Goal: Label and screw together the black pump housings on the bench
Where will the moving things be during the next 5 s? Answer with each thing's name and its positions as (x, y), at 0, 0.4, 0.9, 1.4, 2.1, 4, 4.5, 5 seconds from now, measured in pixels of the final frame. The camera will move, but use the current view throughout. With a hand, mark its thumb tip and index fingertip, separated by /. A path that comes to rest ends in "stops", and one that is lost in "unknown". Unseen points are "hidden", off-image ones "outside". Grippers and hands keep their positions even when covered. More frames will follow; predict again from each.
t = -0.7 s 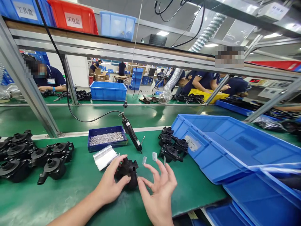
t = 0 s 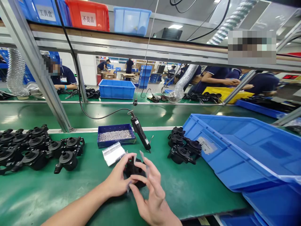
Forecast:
black pump housing: (135, 172) (136, 173) (137, 173) (137, 173) (137, 174) (255, 133) hidden hidden
black pump housing: (181, 155) (181, 155) (181, 155) (181, 155) (181, 155) (181, 155) (176, 160) (134, 169)
right hand: (137, 185)/(147, 175) (151, 172)/(173, 153) (146, 172)/(159, 151) (145, 175)/(159, 155) (143, 176)/(158, 152) (257, 136)/(293, 120) (179, 155)/(193, 132) (162, 158)/(176, 148)

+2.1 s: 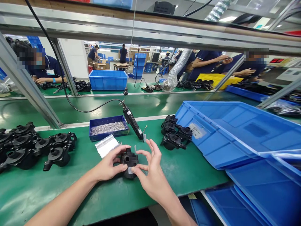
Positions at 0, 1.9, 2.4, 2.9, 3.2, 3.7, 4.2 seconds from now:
black pump housing: (129, 164) (241, 115) hidden hidden hidden hidden hidden
black pump housing: (173, 142) (173, 142) (168, 147) (127, 159) (126, 157) stops
right hand: (135, 165)/(149, 141) (243, 118)/(278, 99) (170, 142)/(184, 118) (152, 147)/(166, 136) (146, 160)/(159, 139) (138, 159)/(148, 134) (145, 162)/(158, 142)

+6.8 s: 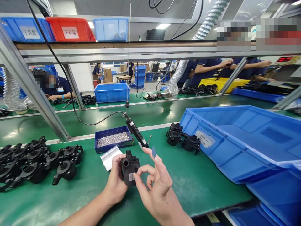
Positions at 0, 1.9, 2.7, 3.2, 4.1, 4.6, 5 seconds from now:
black pump housing: (130, 169) (133, 173) (126, 174) (131, 173) stops
black electric screwdriver: (136, 132) (136, 132) (154, 139) (160, 146) (140, 152) (136, 155) (138, 153)
left hand: (135, 174)/(126, 158) (133, 175)/(133, 155) (126, 185)/(131, 161) (142, 191)/(136, 166) (138, 186)/(137, 163) (139, 185)/(137, 159) (139, 187)/(135, 164)
right hand: (142, 174)/(153, 159) (141, 175)/(144, 146) (145, 132)/(141, 125) (148, 146)/(149, 137) (120, 160)/(126, 136) (116, 162)/(124, 130) (117, 156)/(127, 126)

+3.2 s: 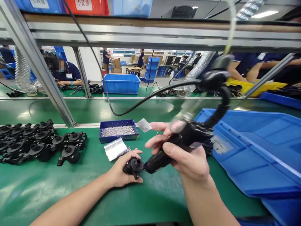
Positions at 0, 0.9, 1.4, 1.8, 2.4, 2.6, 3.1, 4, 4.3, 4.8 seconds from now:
black pump housing: (134, 167) (135, 168) (132, 169) (133, 168) (132, 166) (133, 174) (133, 172) (126, 161) stops
black electric screwdriver: (176, 146) (146, 150) (141, 155) (144, 154) (171, 133) (161, 136) (151, 142) (141, 143) (140, 143) (143, 142)
left hand: (144, 186)/(140, 160) (140, 180)/(141, 158) (141, 180)/(141, 154) (141, 181)/(139, 159) (139, 183)/(136, 160) (133, 186)/(137, 160) (133, 184)/(138, 160) (136, 163)/(129, 153) (134, 167)/(132, 147) (128, 170)/(131, 147)
right hand: (162, 144)/(164, 133) (128, 154)/(136, 129) (123, 155)/(135, 122) (125, 150)/(137, 118) (156, 116)/(168, 98) (158, 115)/(162, 108) (145, 127)/(149, 122) (141, 131)/(158, 120) stops

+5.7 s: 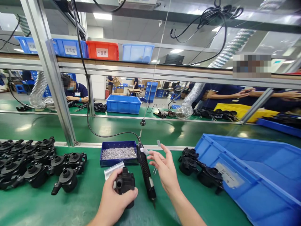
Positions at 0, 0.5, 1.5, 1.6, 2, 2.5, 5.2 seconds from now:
black pump housing: (126, 186) (132, 201) (140, 225) outside outside stops
black pump housing: (188, 165) (189, 166) (149, 208) (142, 207) (136, 196) (137, 191) (266, 174)
left hand: (136, 188)/(125, 173) (141, 201)/(134, 188) outside/(134, 182) (142, 215)/(132, 182) (144, 209)/(126, 174) (143, 201)/(129, 174) unknown
right hand: (154, 152)/(159, 145) (189, 157)/(205, 146) (151, 175)/(166, 148) (149, 171)/(160, 148) (171, 190)/(170, 164) (149, 195)/(164, 168) unknown

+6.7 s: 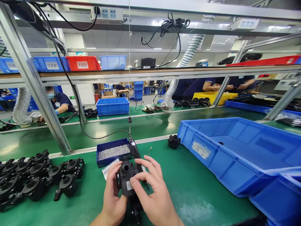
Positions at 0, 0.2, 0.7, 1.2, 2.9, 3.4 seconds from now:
black pump housing: (135, 210) (135, 210) (135, 210) (135, 210) hidden (225, 141)
black pump housing: (129, 178) (128, 178) (127, 178) (130, 184) hidden (214, 137)
white label sheet: (110, 169) (110, 169) (110, 169) (110, 169) (117, 165) (113, 165)
left hand: (125, 183)/(121, 168) (125, 183)/(120, 168) (124, 182)/(119, 167) (127, 191)/(123, 173) (112, 163)/(114, 163) (104, 157)/(105, 161)
right hand: (134, 178)/(133, 183) (135, 178)/(134, 184) (134, 177)/(133, 183) (129, 185)/(132, 169) unknown

